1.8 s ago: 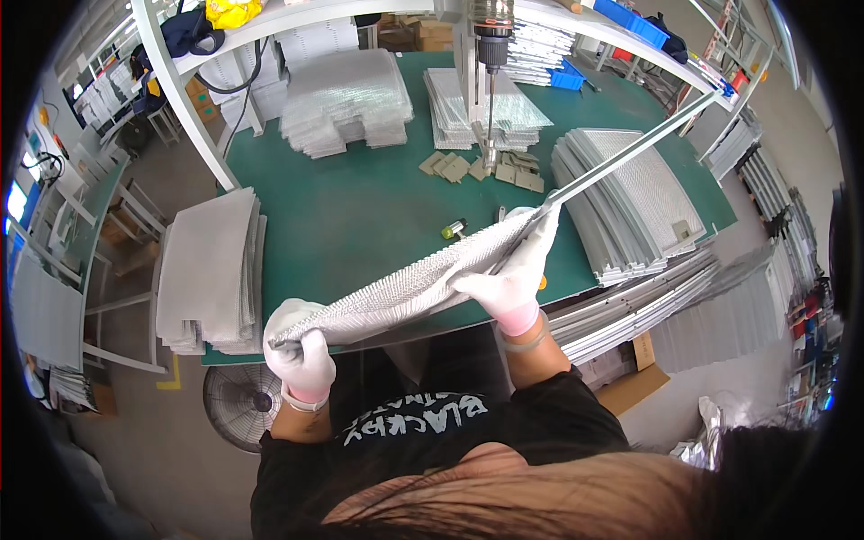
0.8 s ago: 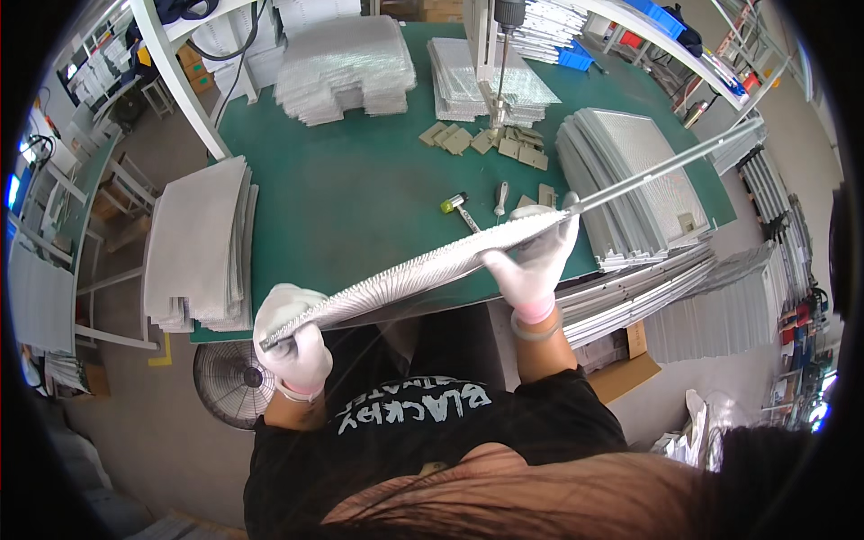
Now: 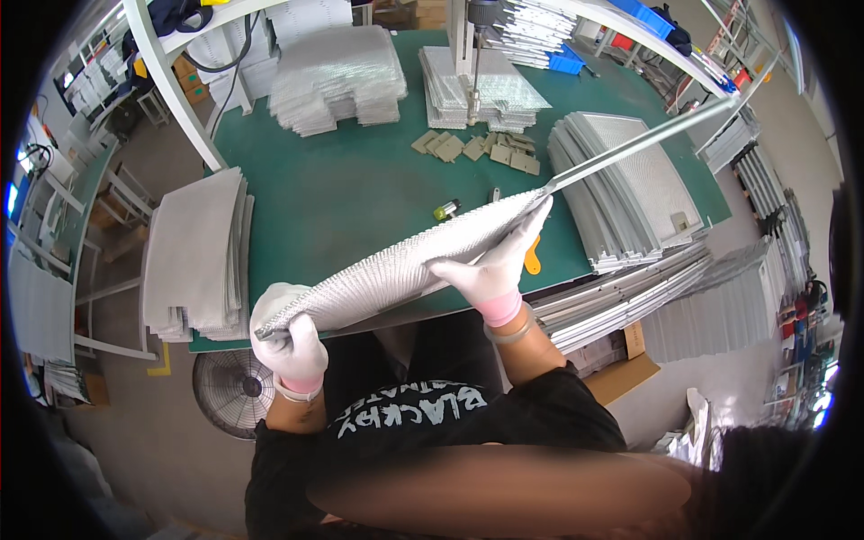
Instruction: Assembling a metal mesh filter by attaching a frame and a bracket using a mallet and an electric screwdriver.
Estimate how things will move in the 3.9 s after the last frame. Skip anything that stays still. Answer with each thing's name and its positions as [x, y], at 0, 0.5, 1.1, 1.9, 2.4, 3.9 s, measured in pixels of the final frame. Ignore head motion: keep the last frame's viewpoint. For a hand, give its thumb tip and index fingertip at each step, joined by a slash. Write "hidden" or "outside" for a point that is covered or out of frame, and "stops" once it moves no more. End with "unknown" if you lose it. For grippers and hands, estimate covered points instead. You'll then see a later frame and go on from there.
framed metal mesh filter: [405, 273] [392, 268] [402, 286] [393, 296] [381, 293] [359, 284]
left hand: [296, 311]/[300, 299] [276, 280]/[274, 269] [288, 303]/[281, 289] [292, 297]/[289, 284] [311, 272]/[289, 253] [286, 264]/[255, 251]
right hand: [429, 265]/[542, 200] [502, 212]/[499, 200] [508, 236]/[505, 226] [518, 241]/[511, 233] [443, 252]/[403, 240] [428, 236]/[382, 212]

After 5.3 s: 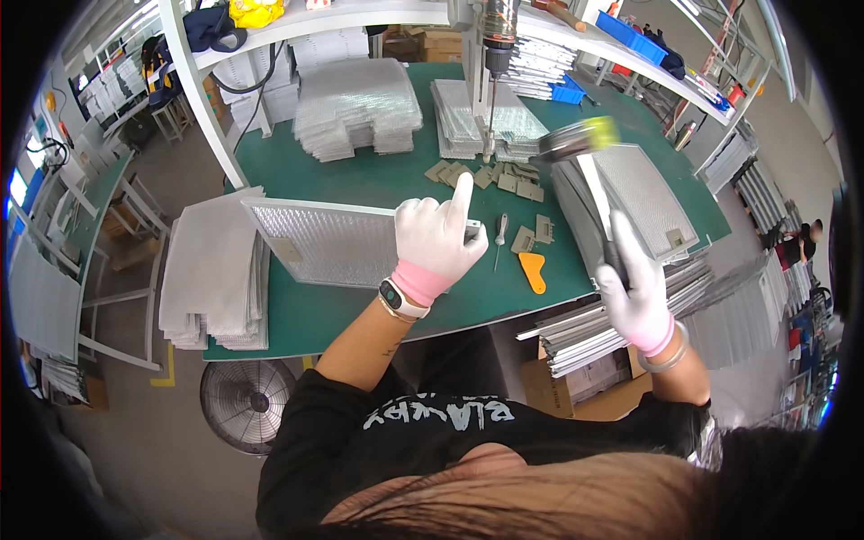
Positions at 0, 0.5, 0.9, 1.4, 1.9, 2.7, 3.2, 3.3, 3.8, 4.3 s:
green-tipped mallet with black handle: [599, 202] [489, 275] stops
orange electric screwdriver with gray screw feeder: [493, 47] [493, 47] [475, 36] [535, 69] [516, 78] [496, 121] [517, 124] [543, 117] [552, 122] [540, 88]
left hand: [476, 226]/[468, 176] [478, 241]/[469, 210] [482, 225]/[466, 218] [485, 216]/[463, 225] [479, 230]/[475, 203] [469, 234]/[466, 216] [469, 238]/[466, 220] [471, 242]/[467, 225] [476, 255]/[465, 227] [489, 220]/[460, 226]
right hand: [597, 274]/[607, 219] [503, 224]/[517, 185] outside outside outside [569, 92]/[541, 79] [573, 95]/[543, 79] [603, 82]/[574, 77] [620, 79]/[590, 68] [641, 31]/outside

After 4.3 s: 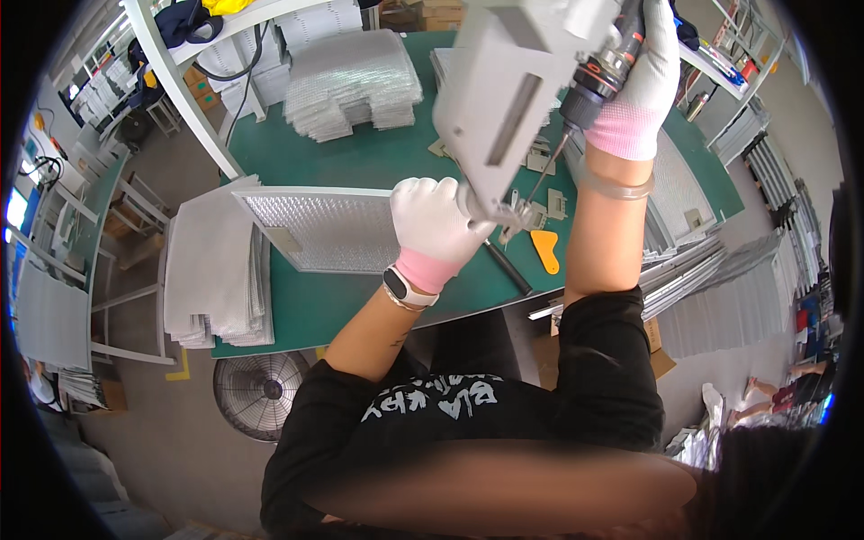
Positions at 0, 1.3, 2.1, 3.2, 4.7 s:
framed metal mesh filter: [351, 231] [352, 222] [335, 249] [413, 335] [450, 351]
orange electric screwdriver with gray screw feeder: [567, 67] [448, 70] [448, 104] [474, 106] [450, 227]
left hand: [495, 203]/[464, 212] [485, 200]/[480, 196] [489, 208]/[480, 193] [393, 290]/[380, 275] [446, 335]/[440, 318]
right hand: outside outside/[462, 10] [519, 36]/[427, 14] [545, 17]/[488, 10] [484, 231]/[443, 188]

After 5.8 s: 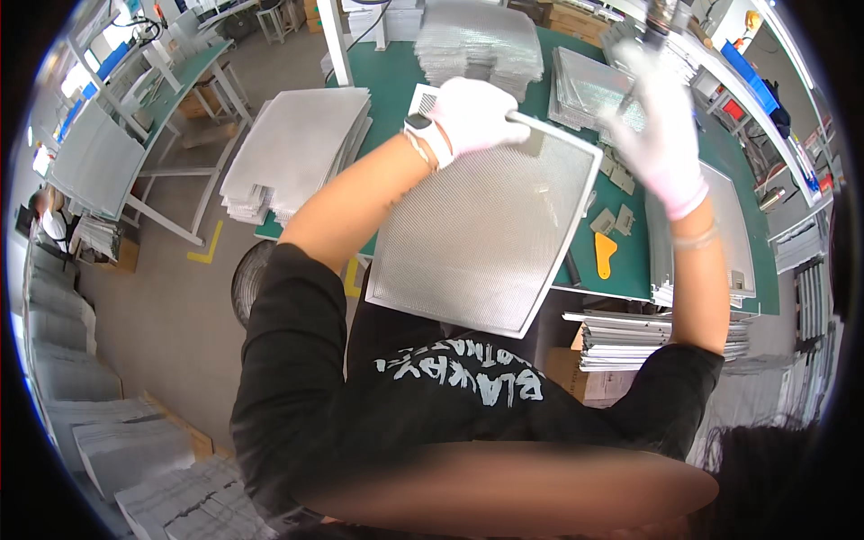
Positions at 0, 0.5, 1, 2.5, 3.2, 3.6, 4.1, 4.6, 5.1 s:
framed metal mesh filter: [479, 220] [472, 278] [474, 250] [714, 219] stops
fine notched mesh sheet: hidden hidden hidden [297, 145] [301, 143] [421, 165] [423, 208] [431, 200] [436, 203]
coarse notched mesh sheet: hidden hidden hidden [476, 36] [476, 36] [476, 36] [476, 36] [477, 24] [483, 106]
left hand: [521, 136]/[499, 125] [570, 205]/[567, 200] [671, 353]/[683, 333] [312, 203]/[271, 185] [254, 150]/[238, 135] [427, 257]/[407, 230] [443, 41]/[416, 17] outside [404, 93]/[409, 79]
right hand: [618, 106]/[630, 54] [532, 302]/[542, 256] [549, 264]/[552, 252] [612, 246]/[619, 196] [479, 276]/[483, 264] [508, 220]/[515, 196] [478, 229]/[480, 204] [478, 227]/[479, 203] [499, 210]/[501, 192]

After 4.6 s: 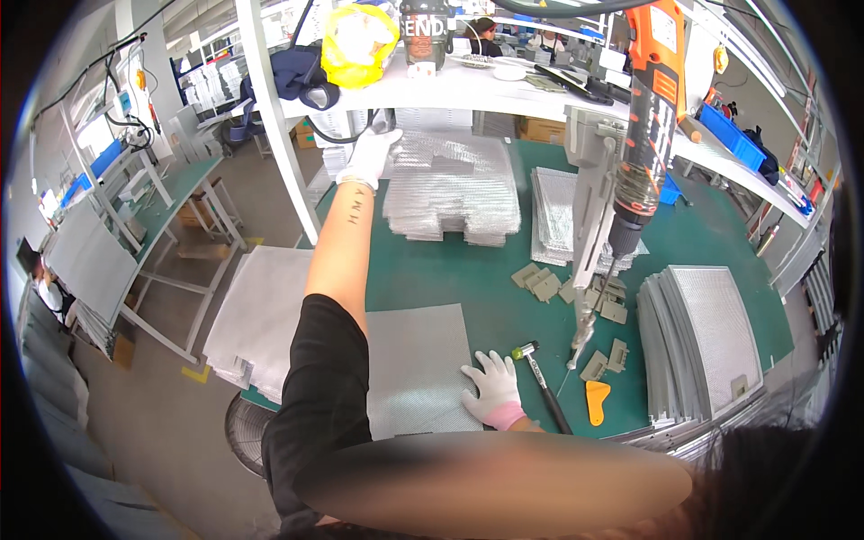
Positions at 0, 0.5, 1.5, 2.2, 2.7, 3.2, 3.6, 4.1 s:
fine notched mesh sheet: [416, 371] [421, 376] [418, 378] [421, 375] [432, 361] [432, 361] [432, 361] hidden
coarse notched mesh sheet: [452, 169] [459, 288] [419, 373] [421, 372] [434, 354] [432, 364] [427, 362] hidden
coarse notched mesh sheet: [567, 213] [567, 213] [567, 213] [567, 213] [578, 210] [568, 169] [383, 297] [434, 352]
left hand: [399, 135]/[389, 125] [374, 279]/[379, 258] [382, 412]/[353, 387] [379, 412]/[352, 386] [388, 392]/[384, 364] [392, 402]/[388, 370] [392, 396]/[386, 369] [398, 405]/[370, 369]
right hand: [466, 393]/[466, 368] [487, 374]/[488, 356] [476, 398]/[488, 367] [477, 397]/[487, 371] [567, 250]/[598, 239] [586, 259]/[615, 230] [458, 422]/[497, 370] [492, 404]/[518, 362]

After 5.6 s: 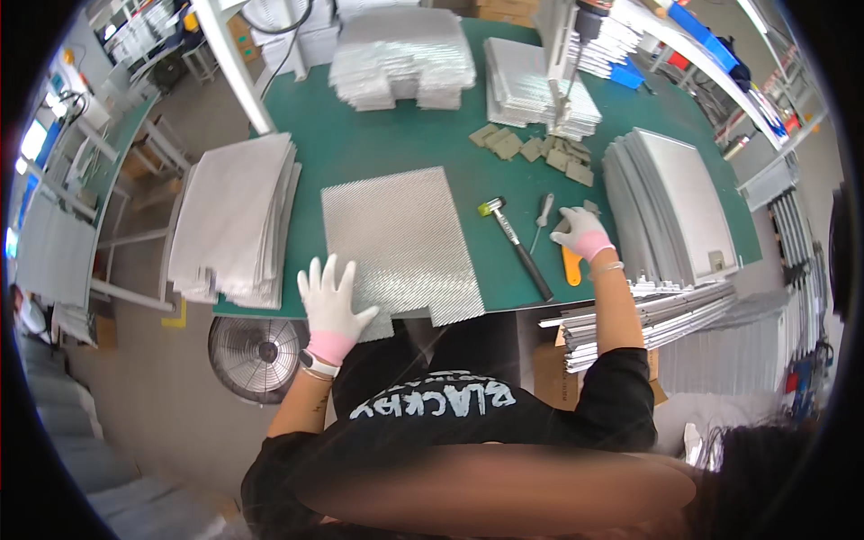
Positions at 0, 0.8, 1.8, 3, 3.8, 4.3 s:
coarse notched mesh sheet: [398, 247] [400, 255] [400, 255] [407, 220] [399, 223] [399, 223]
gray-green bracket: [563, 228] [413, 339] [411, 336] [424, 281] stops
long aluminum frame strip: hidden hidden hidden [533, 320] [532, 335] [481, 392]
left hand: [372, 307]/[354, 272] [389, 332]/[400, 332] [409, 374]/[416, 363] [426, 264]/[440, 240] [424, 342]/[435, 330] [252, 319]/[292, 321]
right hand: [556, 235]/[563, 206] [426, 332]/[414, 338] [429, 335]/[422, 337] [500, 329]/[501, 318] [394, 378]/[394, 369] [688, 329]/[678, 323]

